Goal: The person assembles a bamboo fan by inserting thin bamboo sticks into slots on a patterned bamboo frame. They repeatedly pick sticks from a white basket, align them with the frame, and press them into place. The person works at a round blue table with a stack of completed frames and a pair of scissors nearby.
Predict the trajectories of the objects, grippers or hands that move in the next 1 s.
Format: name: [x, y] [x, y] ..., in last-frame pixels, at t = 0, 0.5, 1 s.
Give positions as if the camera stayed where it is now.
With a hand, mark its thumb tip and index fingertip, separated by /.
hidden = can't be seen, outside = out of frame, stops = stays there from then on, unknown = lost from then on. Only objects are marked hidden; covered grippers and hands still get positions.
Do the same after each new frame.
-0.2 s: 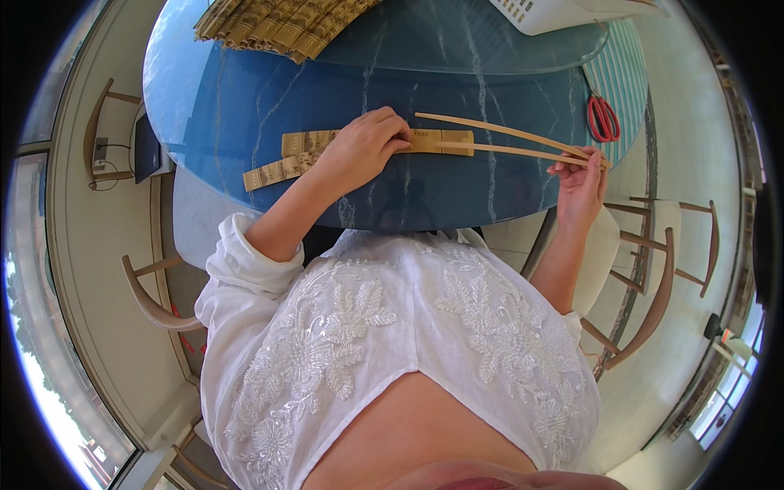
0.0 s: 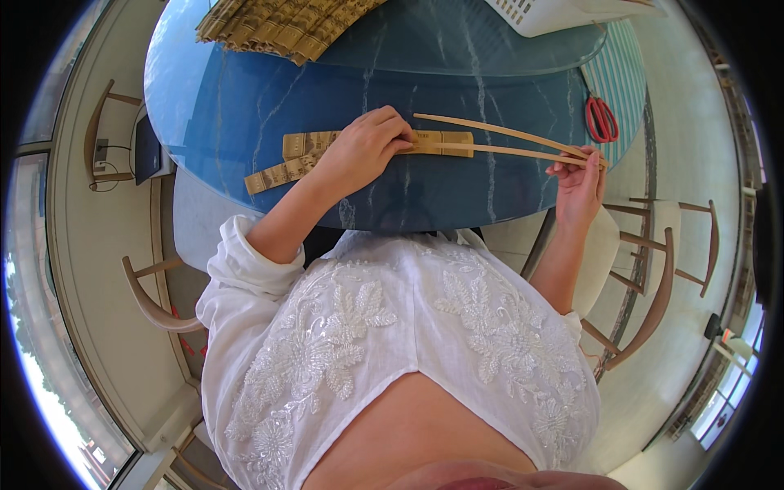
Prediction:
folded patterned paper fan leaf: [316, 159] [329, 159] [342, 140]
bamboo fan ribs: [529, 146] [511, 143] [507, 134]
left hand: [407, 142]/[405, 139] [421, 144]/[419, 139] [377, 157]/[394, 164]
right hand: [597, 157]/[583, 147] [572, 147]/[555, 137] [580, 154]/[564, 140]

